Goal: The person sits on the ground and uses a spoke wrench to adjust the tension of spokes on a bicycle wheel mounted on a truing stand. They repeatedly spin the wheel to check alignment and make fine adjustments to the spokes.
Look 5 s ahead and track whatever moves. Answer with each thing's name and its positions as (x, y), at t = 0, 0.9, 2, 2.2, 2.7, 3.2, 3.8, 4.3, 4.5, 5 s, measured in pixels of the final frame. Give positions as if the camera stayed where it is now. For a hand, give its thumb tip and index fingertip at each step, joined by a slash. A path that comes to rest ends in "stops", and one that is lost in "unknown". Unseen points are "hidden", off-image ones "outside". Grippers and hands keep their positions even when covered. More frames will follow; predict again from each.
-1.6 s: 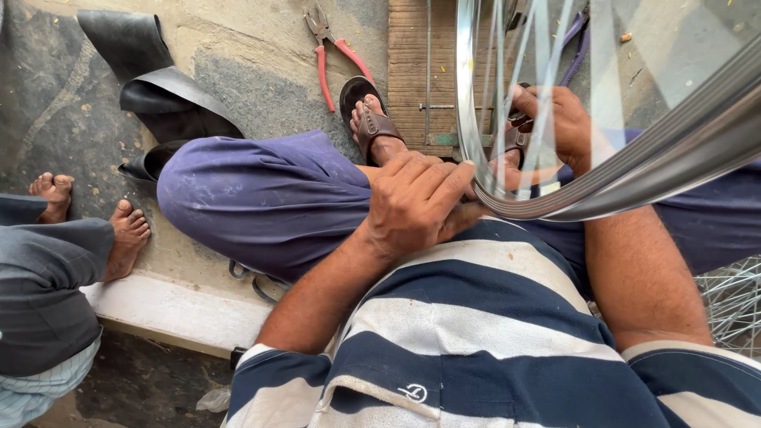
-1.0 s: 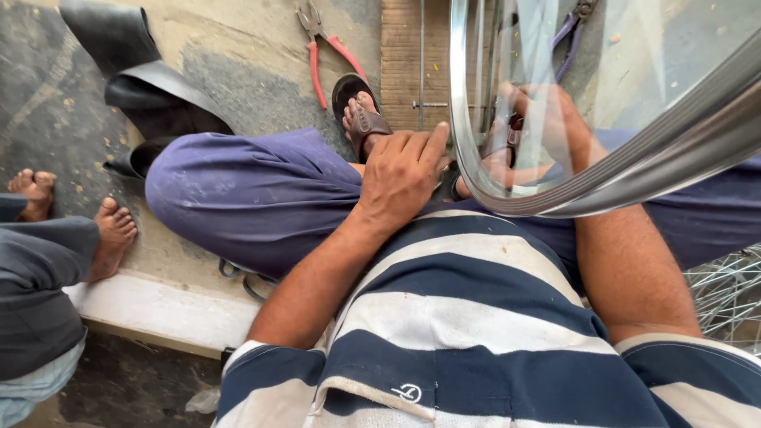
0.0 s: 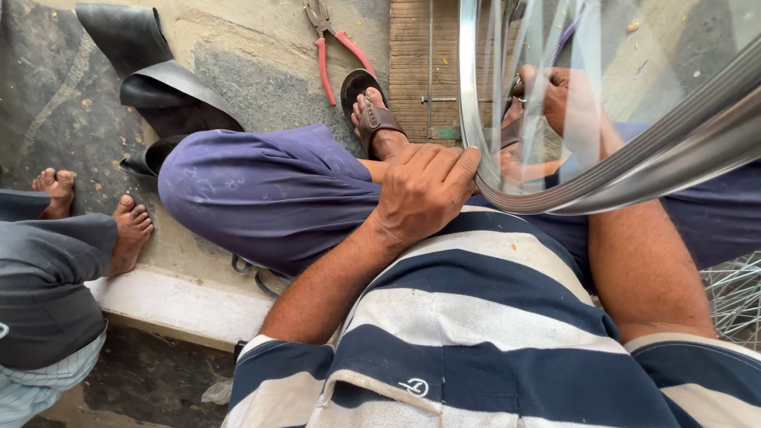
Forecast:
silver spoked bicycle wheel: (589, 95) (586, 98) (616, 61) (619, 59) (630, 39) (631, 34) (639, 37) (624, 55) (633, 58) (628, 47)
small metal spoke wrench: (518, 88) (512, 96) (495, 86) (493, 87) (504, 85) (501, 72) (500, 83) (500, 98) (497, 90) (486, 92)
left hand: (480, 178)/(473, 149) (490, 200)/(485, 174) (504, 32)/(501, 8) (503, 34)/(502, 9) (502, 35)/(499, 15) (518, 31)/outside (517, 55)/outside (513, 67)/outside (514, 60)/outside (508, 62)/outside
right hand: (527, 74)/(520, 95) (521, 76)/(515, 96) (500, 91)/(504, 66) (497, 87)/(502, 69) (484, 96)/(518, 84) (503, 87)/(499, 49) (508, 90)/(492, 63) (505, 110)/(493, 75) (494, 103)/(488, 72) (476, 106)/(481, 70)

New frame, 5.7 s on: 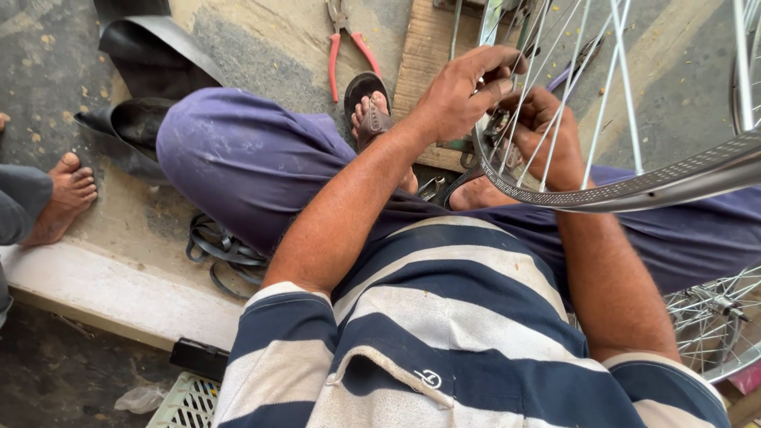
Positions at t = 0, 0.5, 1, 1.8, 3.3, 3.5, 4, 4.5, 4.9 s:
silver spoked bicycle wheel: (612, 97) outside outside (586, 84) (627, 110) (588, 128) stops
small metal spoke wrench: (502, 119) hidden hidden hidden (556, 77) (554, 79) (546, 85) (544, 84) (539, 90)
left hand: (509, 85)/(522, 62) (481, 129)/(490, 104) (474, 119)/(480, 90) (475, 185)/(481, 157) (603, 91)/(638, 10) (476, 81)/(484, 68) (454, 124)/(448, 118) (450, 126)/(446, 112) (447, 128)/(446, 113)
right hand: (501, 122)/(499, 98) (501, 137)/(496, 109) (484, 130)/(479, 113) (557, 84)/(563, 63) (544, 86)/(556, 67) (538, 89)/(555, 68) (536, 92)/(554, 68) (532, 94)/(547, 72) (527, 100)/(544, 79)

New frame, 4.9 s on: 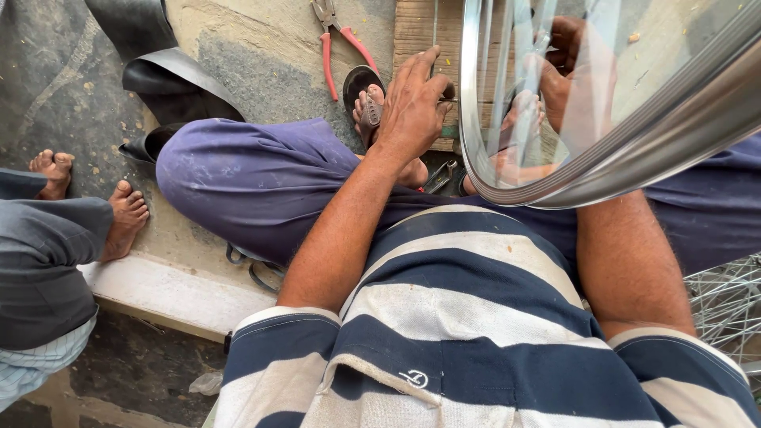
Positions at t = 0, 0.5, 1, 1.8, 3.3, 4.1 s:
small metal spoke wrench: (541, 48) (538, 44) (537, 43) (540, 49) (487, 81) (490, 81)
left hand: (447, 106)/(444, 90) (448, 105)/(444, 88) (448, 106)/(443, 89) (472, 179)/(469, 147) (482, 183)/(472, 154) (485, 185)/(477, 156)
right hand: (527, 62)/(547, 32) (526, 60)/(542, 27) (524, 58)/(540, 26) (518, 61)/(536, 35) (490, 101)/(494, 65) (474, 92)/(492, 75)

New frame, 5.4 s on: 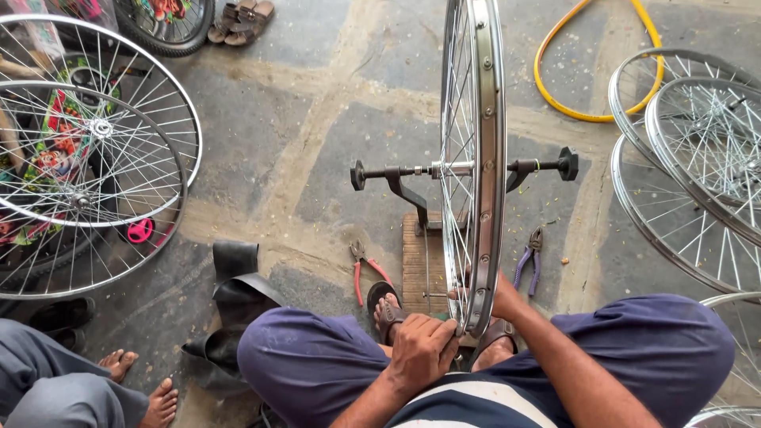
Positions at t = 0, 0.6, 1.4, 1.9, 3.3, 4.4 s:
silver spoked bicycle wheel: (472, 166) (511, 255) (524, 278) (523, 282) (521, 277) (466, 154)
small metal spoke wrench: hidden (461, 279) (488, 249) (486, 254) hidden hidden
left hand: (457, 341)/(455, 322) (464, 327)/(459, 306) (449, 328)/(446, 305) (456, 331)/(451, 307) (428, 224)/(427, 207) (421, 280)/(419, 276)
right hand: (455, 296)/(466, 282) (457, 285)/(460, 264) (478, 257)/(486, 243) (476, 260)/(485, 245) (476, 257)/(479, 243) (487, 274)/(483, 278)

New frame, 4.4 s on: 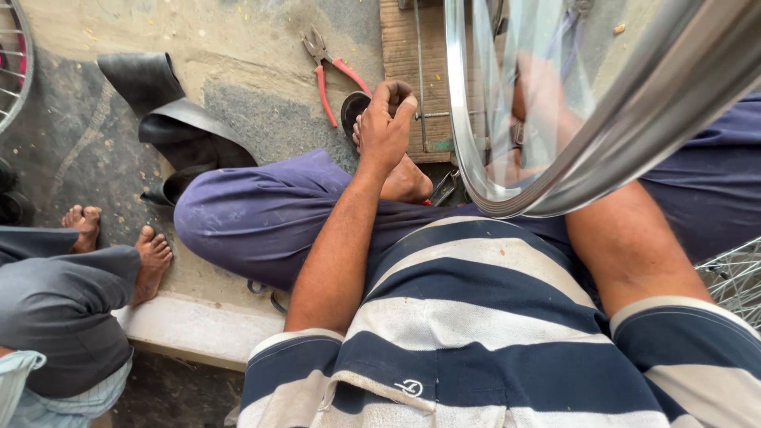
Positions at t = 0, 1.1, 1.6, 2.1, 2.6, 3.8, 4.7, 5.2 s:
silver spoked bicycle wheel: (571, 95) (571, 95) (571, 95) outside outside (573, 100) (573, 100) (335, 39)
left hand: (410, 100)/(406, 94) (405, 95)/(402, 84) (396, 67)/(383, 71) outside (401, 84)/(402, 62) (436, 129)/(429, 120) (406, 114)/(395, 93) (368, 174)/(290, 125)
right hand: (506, 66)/(499, 73) (488, 86)/(482, 94) (510, 60)/(507, 11) outside outside (466, 127)/(490, 89) (436, 155)/(457, 85) (440, 147)/(457, 73)

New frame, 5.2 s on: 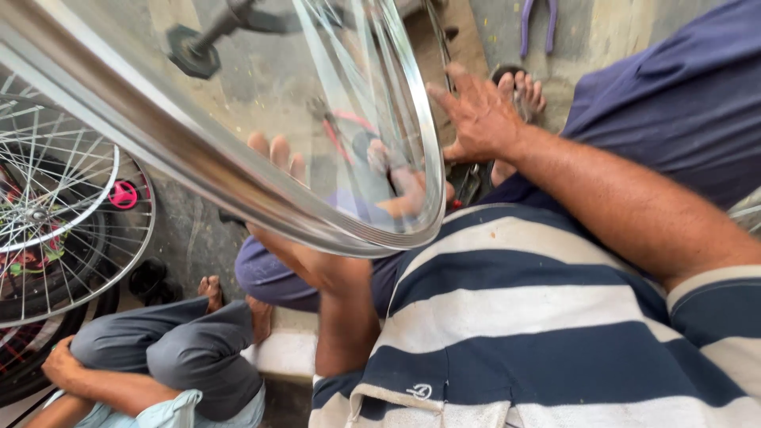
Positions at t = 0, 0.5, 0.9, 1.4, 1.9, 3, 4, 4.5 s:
silver spoked bicycle wheel: (262, 107) (371, 23) outside outside outside outside outside outside
left hand: (318, 201)/(255, 178) (464, 253)/(372, 265) (328, 70)/(268, 26) (350, 54)/(283, 6) (344, 45)/(307, 10) (345, 59)/(300, 12) (333, 52)/(306, 21) (348, 52)/(294, 6)
right hand: (434, 158)/(430, 88) (451, 23)/outside outside outside outside outside outside outside

